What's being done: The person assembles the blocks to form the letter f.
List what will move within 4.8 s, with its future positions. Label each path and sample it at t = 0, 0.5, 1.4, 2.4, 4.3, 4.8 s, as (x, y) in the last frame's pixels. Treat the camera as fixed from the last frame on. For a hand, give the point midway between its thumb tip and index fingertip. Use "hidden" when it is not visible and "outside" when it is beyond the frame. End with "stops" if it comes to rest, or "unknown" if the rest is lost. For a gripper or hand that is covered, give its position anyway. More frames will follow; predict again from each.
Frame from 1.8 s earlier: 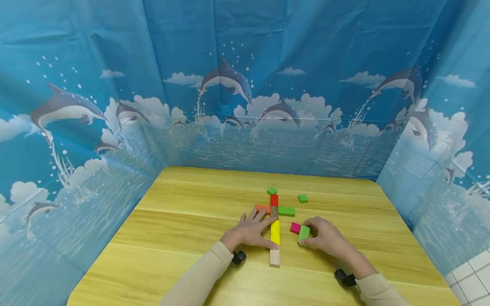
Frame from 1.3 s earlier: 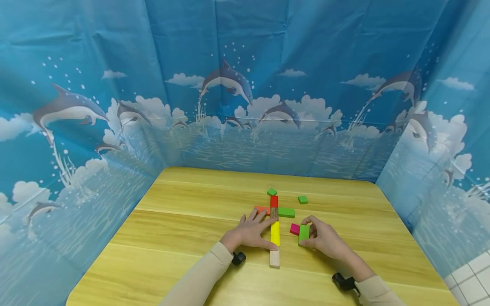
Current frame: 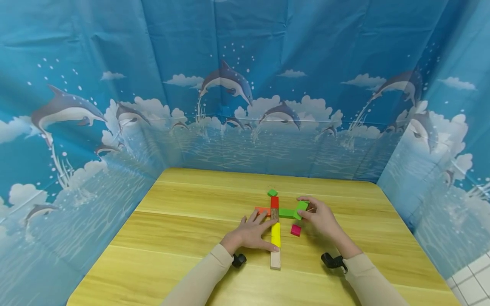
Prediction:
long green block: (300, 210) (298, 197) (292, 193) (287, 189) (281, 191) (281, 191)
right hand: (304, 205) (301, 192) (298, 189) (294, 185) (288, 188) (288, 188)

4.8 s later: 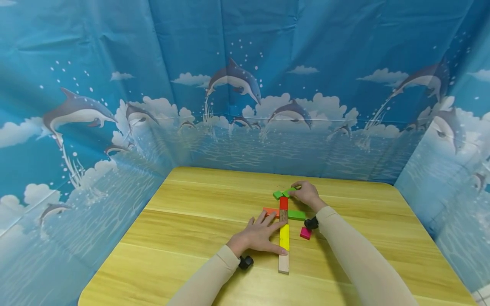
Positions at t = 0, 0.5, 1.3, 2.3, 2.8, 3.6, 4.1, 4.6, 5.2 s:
small green square block: hidden (308, 204) (309, 204) (311, 205) (312, 206) (307, 198) (305, 194) (303, 193) (303, 190)
right hand: (298, 189) (300, 186) (316, 199) (317, 205) (318, 205) (315, 195) (313, 191) (311, 189) (310, 188)

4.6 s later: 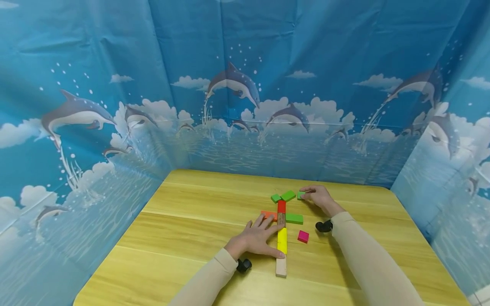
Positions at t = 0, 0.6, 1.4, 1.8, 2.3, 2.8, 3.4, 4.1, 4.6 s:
right hand: (309, 192) (307, 191) (306, 189) (310, 188) (302, 185) (287, 191) (280, 197) (278, 197) (282, 192)

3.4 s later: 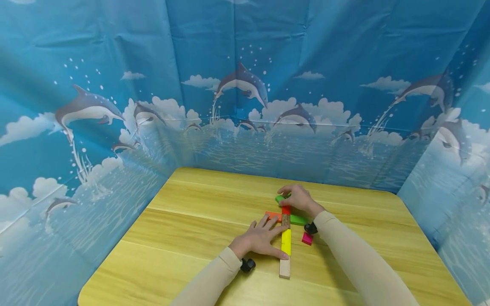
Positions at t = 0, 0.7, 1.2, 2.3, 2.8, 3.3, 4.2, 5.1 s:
small green square block: (280, 199) (278, 199) (283, 194) (314, 194) (316, 200) stops
right hand: (286, 197) (284, 197) (288, 192) (319, 192) (321, 199) (320, 198) (319, 198) (325, 203)

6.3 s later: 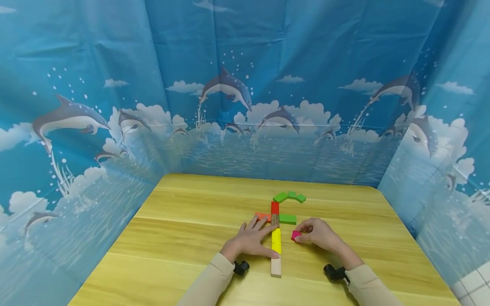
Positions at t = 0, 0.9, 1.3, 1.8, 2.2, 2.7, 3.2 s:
magenta square block: (296, 235) (297, 234) (297, 233) (302, 227) (309, 220) (309, 210) (307, 206)
right hand: (302, 235) (299, 234) (300, 231) (308, 225) (315, 219) (316, 208) (314, 204)

